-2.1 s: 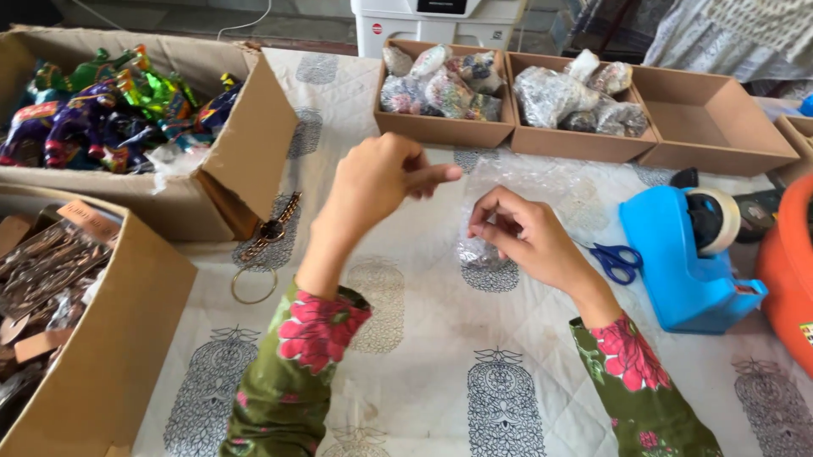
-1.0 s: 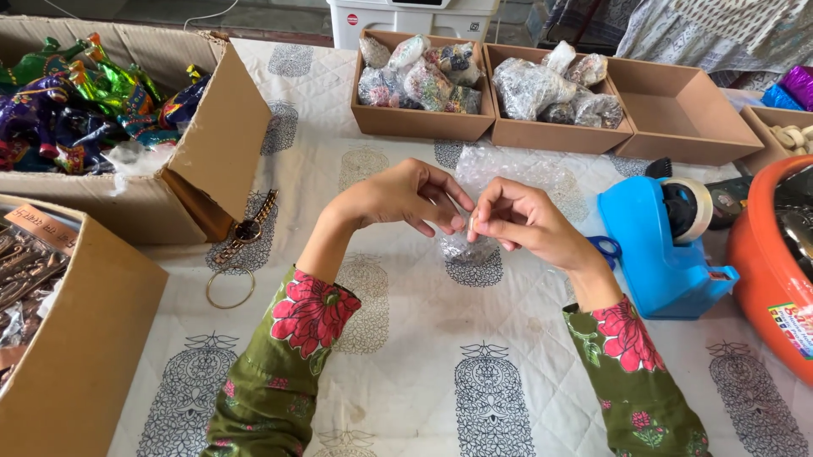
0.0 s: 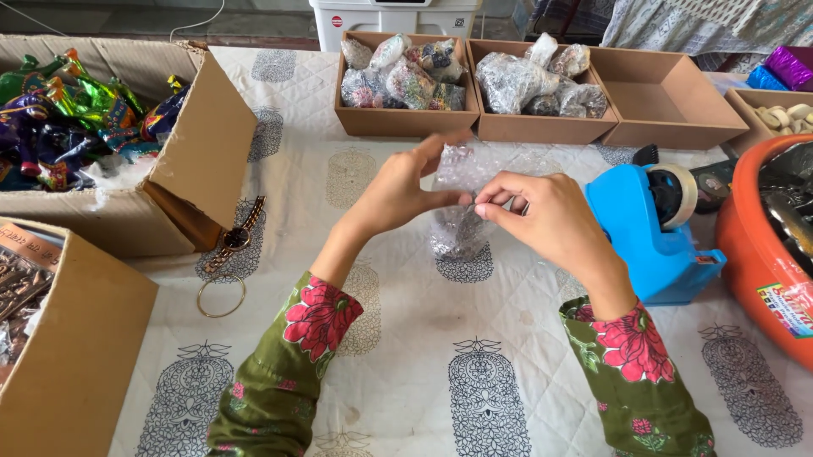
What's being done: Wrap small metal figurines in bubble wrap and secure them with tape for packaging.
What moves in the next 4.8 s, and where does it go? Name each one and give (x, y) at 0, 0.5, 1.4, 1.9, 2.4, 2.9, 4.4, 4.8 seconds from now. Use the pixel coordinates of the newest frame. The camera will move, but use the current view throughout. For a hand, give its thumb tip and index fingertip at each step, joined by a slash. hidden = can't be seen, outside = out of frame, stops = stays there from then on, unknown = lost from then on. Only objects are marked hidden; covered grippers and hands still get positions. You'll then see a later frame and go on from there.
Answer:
bubble-wrapped metal figurine: (460, 218) (460, 216) (458, 215) (461, 211) (468, 214) (463, 204) (461, 202) (455, 202)
left hand: (468, 202)/(463, 137) (467, 179)/(455, 172) (470, 182)/(440, 179) (469, 181)/(446, 179) (470, 215)/(473, 156) (463, 186)/(472, 170) (470, 206)/(476, 172) (460, 201)/(476, 139)
right hand: (481, 211)/(483, 201) (463, 208)/(480, 190) (471, 199)/(490, 194) (491, 206)/(526, 208) (493, 202)/(525, 205) (519, 202)/(525, 148) (485, 210)/(467, 184) (478, 200)/(486, 156)

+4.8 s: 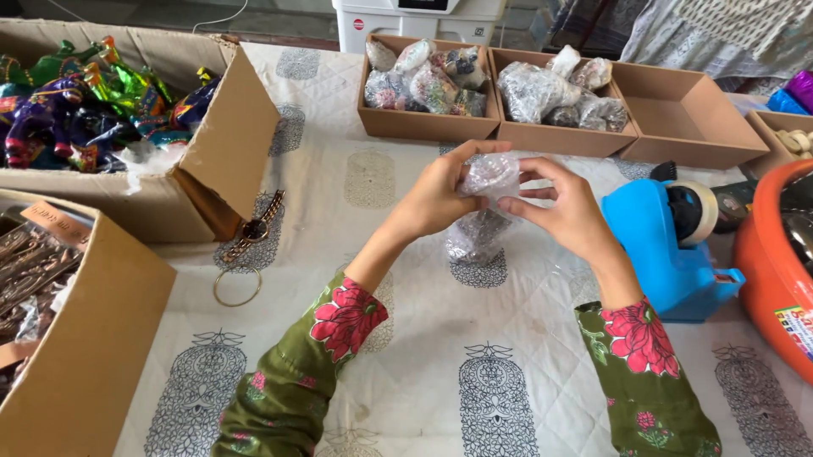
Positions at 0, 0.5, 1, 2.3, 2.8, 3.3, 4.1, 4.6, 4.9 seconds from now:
bubble-wrapped metal figurine: (483, 207) (487, 211) (488, 216) (489, 219) (505, 238) (496, 241) (490, 220) stops
left hand: (486, 206)/(506, 146) (476, 199)/(508, 153) (502, 198)/(516, 147) (462, 218)/(498, 179) (483, 219)/(512, 194) (480, 223)/(512, 197) (490, 241)/(486, 201) stops
right hand: (503, 206)/(514, 164) (504, 203)/(501, 176) (501, 205)/(506, 189) (500, 200)/(506, 187) (535, 227)/(515, 201) (513, 233)/(518, 206) (509, 234)/(507, 197) (496, 248)/(479, 189) (501, 243)/(483, 191)

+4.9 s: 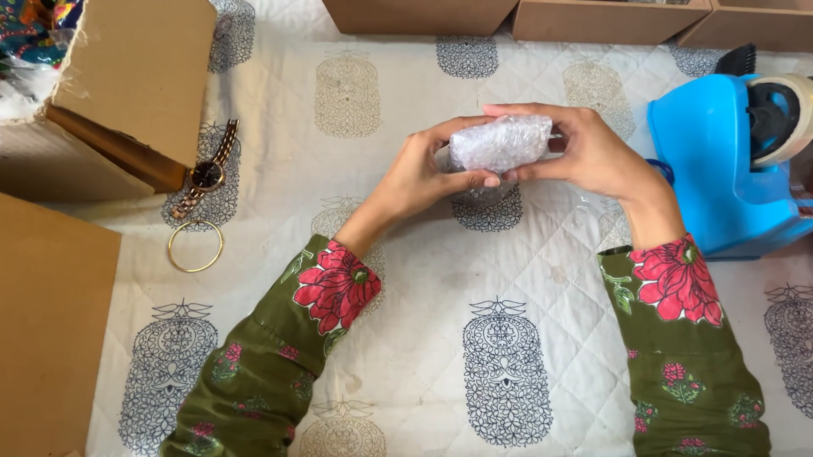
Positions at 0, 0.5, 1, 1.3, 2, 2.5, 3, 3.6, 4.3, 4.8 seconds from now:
bubble-wrapped metal figurine: (498, 149) (495, 146) (486, 141) (483, 147) (477, 151) stops
left hand: (493, 187)/(495, 127) (490, 181)/(488, 117) (481, 177)/(479, 124) (480, 182)/(478, 124) (478, 163)/(482, 103) (481, 181)/(474, 108) (479, 178)/(467, 107) (476, 183)/(466, 110) (473, 177)/(471, 118) (479, 178)/(474, 118)
right hand: (512, 181)/(489, 113) (498, 173)/(482, 110) (486, 158)/(475, 113) (482, 164)/(470, 104) (484, 151)/(479, 130) (480, 158)/(472, 124) (493, 145)/(471, 122) (490, 176)/(471, 117) (716, 127)/(723, 82) (762, 173)/(785, 175)

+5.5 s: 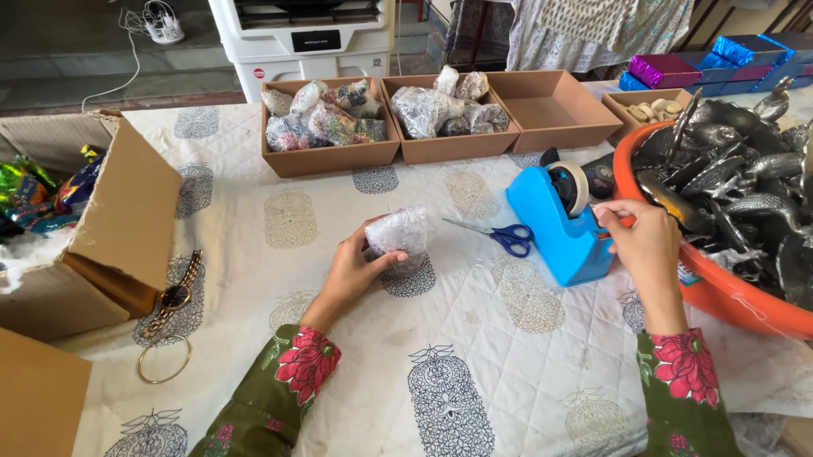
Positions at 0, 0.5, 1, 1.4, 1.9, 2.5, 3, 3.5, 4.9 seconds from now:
strip of clear tape: (597, 208) (612, 234) (609, 261) (421, 262) (415, 257) (414, 250) (423, 250) (416, 246) hidden
right hand: (599, 210)/(601, 208) (613, 239)/(630, 226) (611, 261)/(630, 255) (422, 272)/(426, 265) (419, 260)/(435, 251) (415, 252)/(433, 247) (428, 253)/(453, 259) (433, 262)/(421, 246) unknown

